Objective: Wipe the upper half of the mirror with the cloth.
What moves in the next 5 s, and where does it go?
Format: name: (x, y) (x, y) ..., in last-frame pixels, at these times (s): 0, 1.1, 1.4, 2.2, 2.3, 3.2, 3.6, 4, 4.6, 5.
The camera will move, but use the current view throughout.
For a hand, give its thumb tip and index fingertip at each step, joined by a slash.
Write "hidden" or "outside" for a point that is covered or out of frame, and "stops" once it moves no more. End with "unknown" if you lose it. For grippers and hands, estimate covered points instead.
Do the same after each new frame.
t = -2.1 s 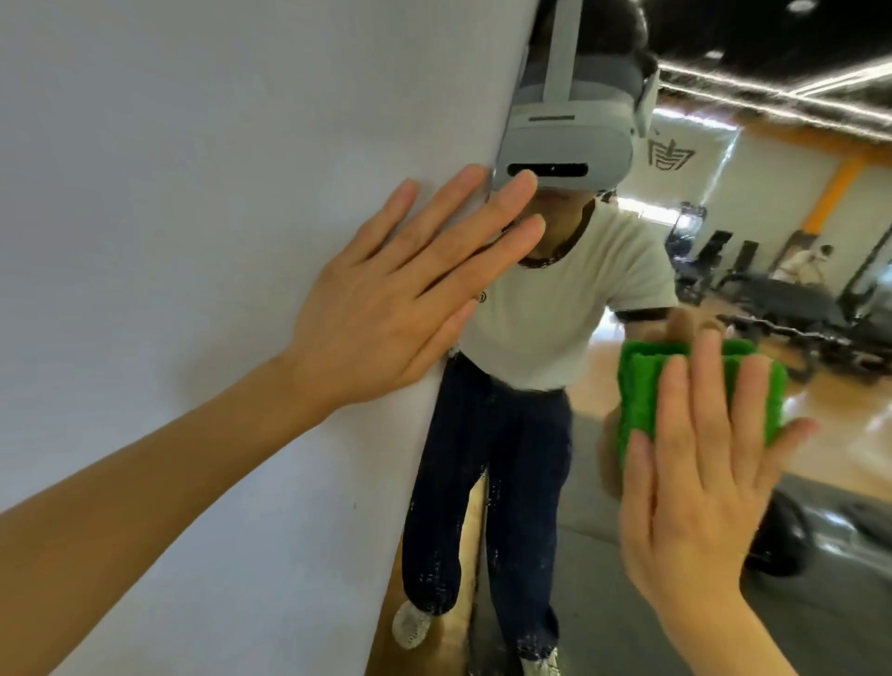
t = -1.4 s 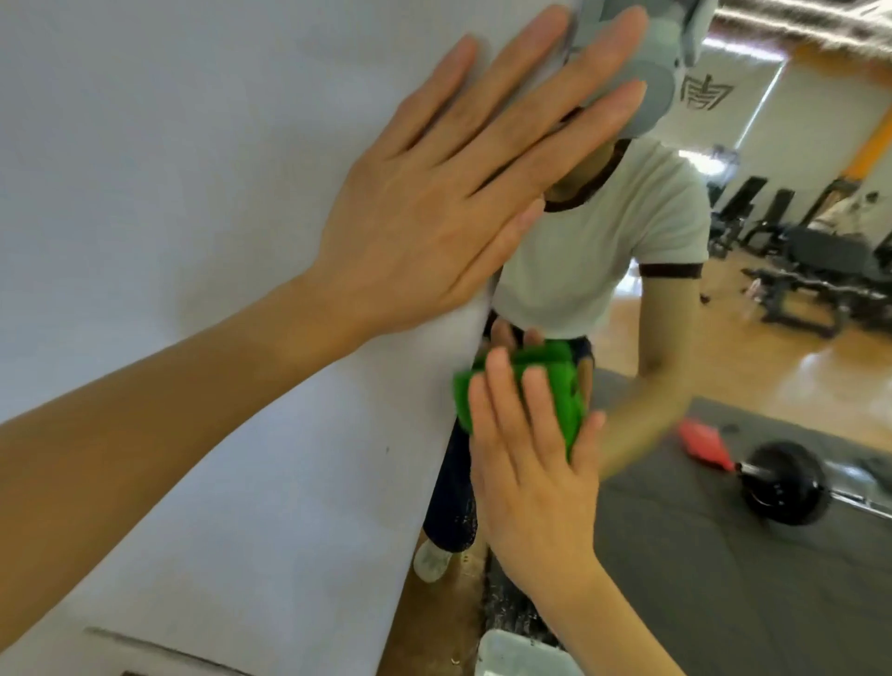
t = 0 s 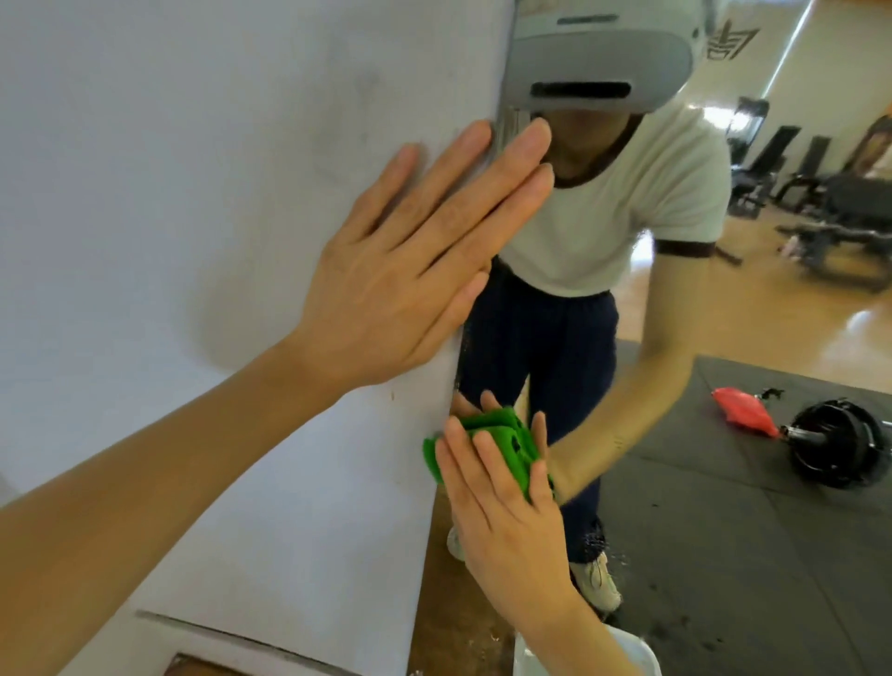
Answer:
folded green cloth: (485, 452) (572, 411) (620, 364) (855, 364) (705, 378) (522, 403) (570, 464) (572, 477) (793, 481) (714, 428)
left hand: (470, 253)/(523, 151) (488, 319)/(527, 229) (488, 317)/(526, 230) (480, 341)/(515, 255) (468, 356)/(498, 280) (453, 391)/(468, 327) (530, 440)/(553, 368) (516, 416)/(545, 356) (611, 418)/(652, 349) (609, 415)/(658, 350)
right hand: (470, 487)/(447, 432) (551, 447)/(556, 387) (565, 395)/(611, 308) (779, 372)/(887, 290) (639, 405)/(688, 329) (487, 430)/(509, 381) (548, 491)/(551, 448) (540, 503)/(543, 457) (724, 498)/(791, 453) (682, 454)/(733, 406)

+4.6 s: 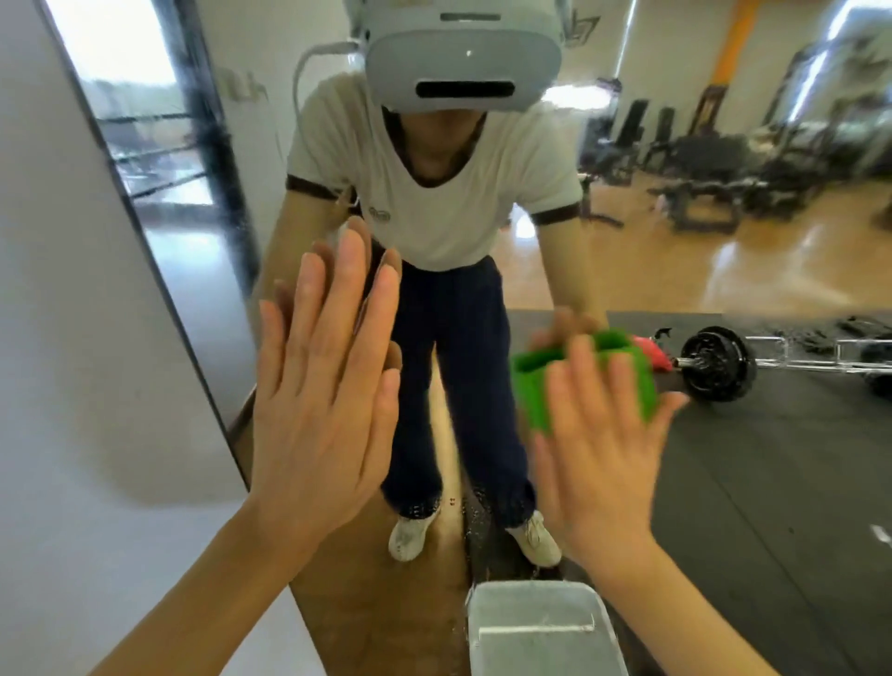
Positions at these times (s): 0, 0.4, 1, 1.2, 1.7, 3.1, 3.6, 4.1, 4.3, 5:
folded green cloth: (584, 382) (484, 342) (739, 308) (706, 292) (758, 286) outside outside outside outside outside
left hand: (382, 355)/(370, 260) (388, 354)/(382, 262) (407, 363)/(397, 260) (507, 376)/(542, 281) (531, 366)/(553, 269) (733, 345)/(789, 241) (735, 348)/(795, 239) (886, 362)/outside outside outside
right hand: (542, 419)/(564, 351) (476, 380)/(476, 308) (677, 335)/(747, 237) (641, 335)/(681, 242) (686, 336)/(745, 251) outside outside outside (876, 446)/outside outside

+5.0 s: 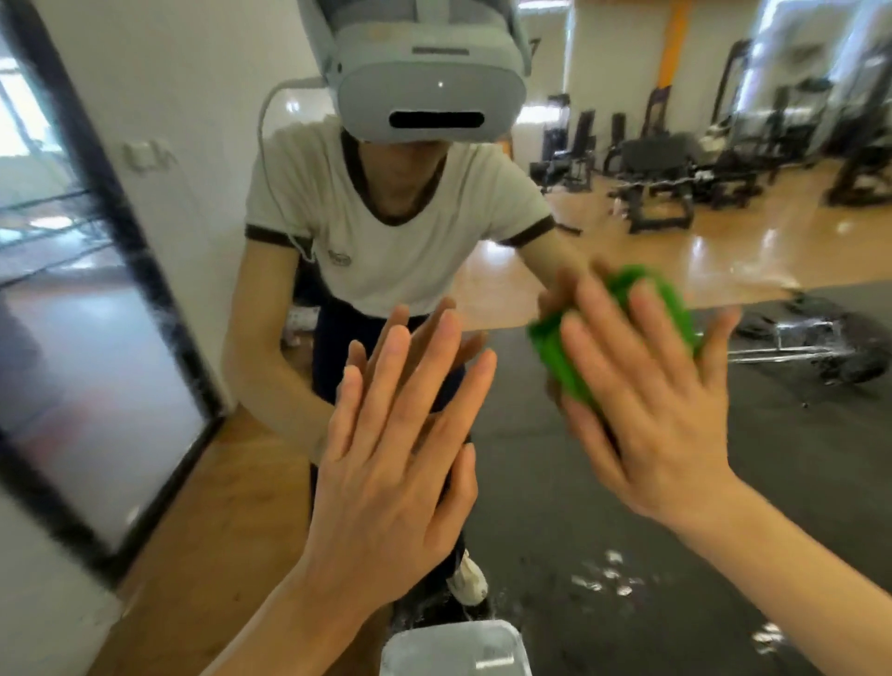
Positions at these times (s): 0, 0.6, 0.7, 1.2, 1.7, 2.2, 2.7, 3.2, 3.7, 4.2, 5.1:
folded green cloth: (613, 332) (702, 249) (644, 370) (711, 348) (737, 343) (783, 310) (765, 361) (742, 362) (688, 425) (694, 423) (662, 482)
left hand: (458, 430)/(478, 339) (479, 425)/(491, 332) (479, 427)/(489, 336) (481, 428)/(494, 336) (498, 428)/(482, 332) (536, 496)/(550, 408) (528, 503)/(521, 427) (531, 509)/(524, 438) (527, 504)/(530, 451) (530, 511)/(532, 454) (440, 571)/(403, 522)
right hand: (575, 374)/(577, 292) (635, 300)/(681, 193) (607, 414)/(612, 354) (664, 396)/(682, 330) (689, 379)/(712, 304) (746, 339)/(788, 250) (730, 385)/(758, 293) (717, 373)/(759, 293) (666, 447)/(691, 360) (666, 442)/(700, 364) (628, 497)/(651, 433)

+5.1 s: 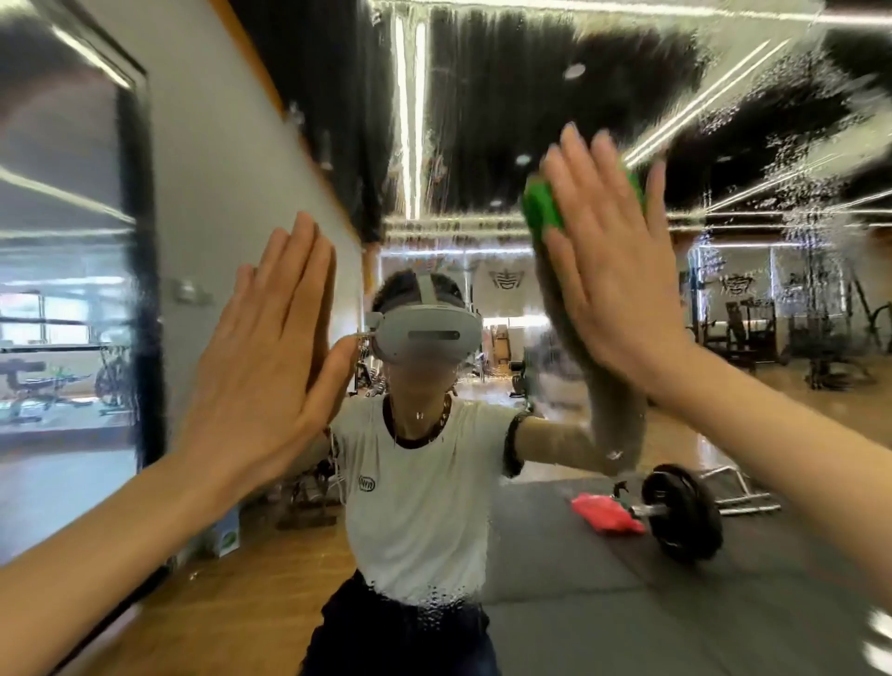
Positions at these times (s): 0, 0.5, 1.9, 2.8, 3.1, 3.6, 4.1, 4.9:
folded green cloth: (585, 209) (589, 262) (584, 291) (622, 387) (644, 417) (614, 383) (539, 442) (483, 234)
right hand: (555, 221)/(559, 151) (552, 269)/(575, 200) (539, 302)/(599, 231) (575, 394)/(623, 331) (608, 424)/(638, 355) (586, 383)/(592, 319) (514, 453)/(486, 399) (456, 260)/(452, 189)

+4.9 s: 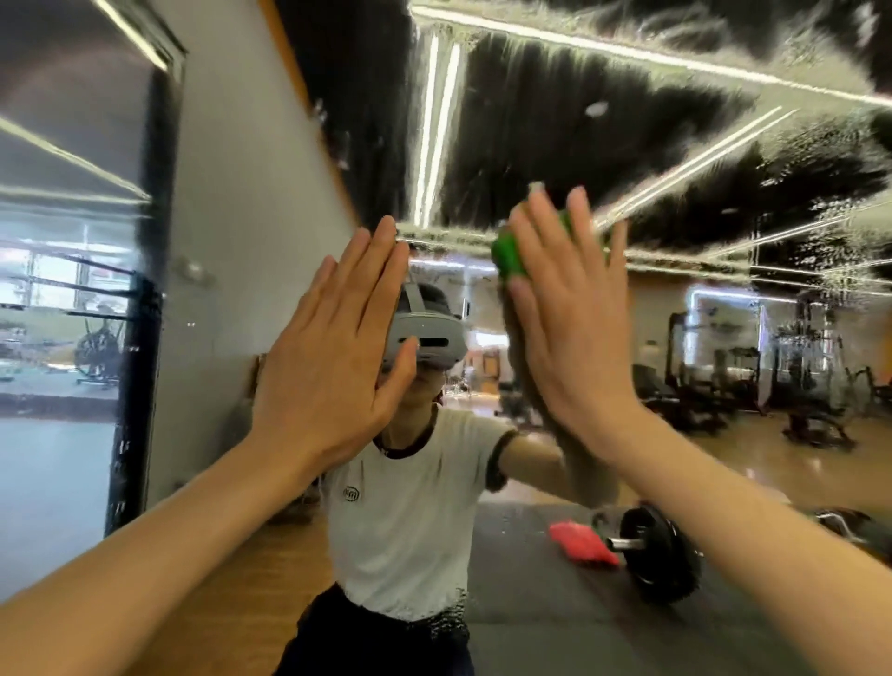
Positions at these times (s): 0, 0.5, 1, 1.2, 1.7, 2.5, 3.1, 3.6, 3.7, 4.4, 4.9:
folded green cloth: (549, 254) (515, 217) (512, 164) (409, 395) (359, 368) (334, 191) (306, 157) (253, 197) (255, 145) (188, 288) (139, 191)
left hand: (413, 325)/(395, 231) (394, 317)/(391, 232) (150, 291)/(125, 205) (155, 300)/(124, 213) (155, 303)/(120, 207) (150, 300)/(110, 200) (150, 302)/(114, 202) (134, 293)/(119, 207) (134, 295)/(120, 208) outside outside
right hand: (520, 275)/(524, 208) (482, 235)/(487, 170) (479, 159)/(493, 102) (382, 423)/(351, 375) (332, 400)/(306, 337) (312, 215)/(298, 151) (273, 153)/(274, 88) (229, 232)/(200, 167) (224, 169)/(208, 98) (166, 342)/(134, 267) (101, 209)/(115, 138)

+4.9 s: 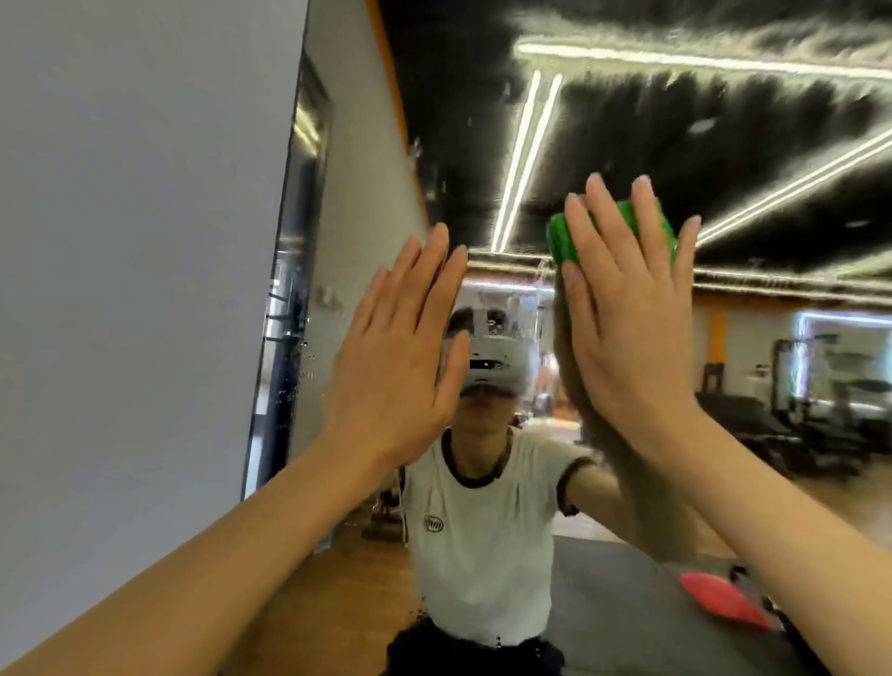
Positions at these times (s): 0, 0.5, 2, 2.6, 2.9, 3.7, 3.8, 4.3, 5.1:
folded green cloth: (612, 243) (572, 238) (464, 259) (414, 359) (427, 284) (317, 334) (332, 345) (380, 397) (366, 468)
left hand: (463, 324)/(450, 240) (457, 322)/(445, 239) (335, 351)/(339, 272) (332, 352)/(321, 266) (259, 285)/(278, 217) (254, 286)/(280, 222) (251, 286)/(274, 219) (251, 287)/(273, 217) (265, 286)/(282, 213)
right hand: (581, 260)/(582, 196) (545, 251)/(547, 189) (440, 285)/(429, 215) (390, 404)/(357, 339) (392, 292)/(398, 232) (307, 375)/(280, 315) (326, 393)/(296, 335) (366, 443)/(341, 380) (357, 511)/(316, 447)

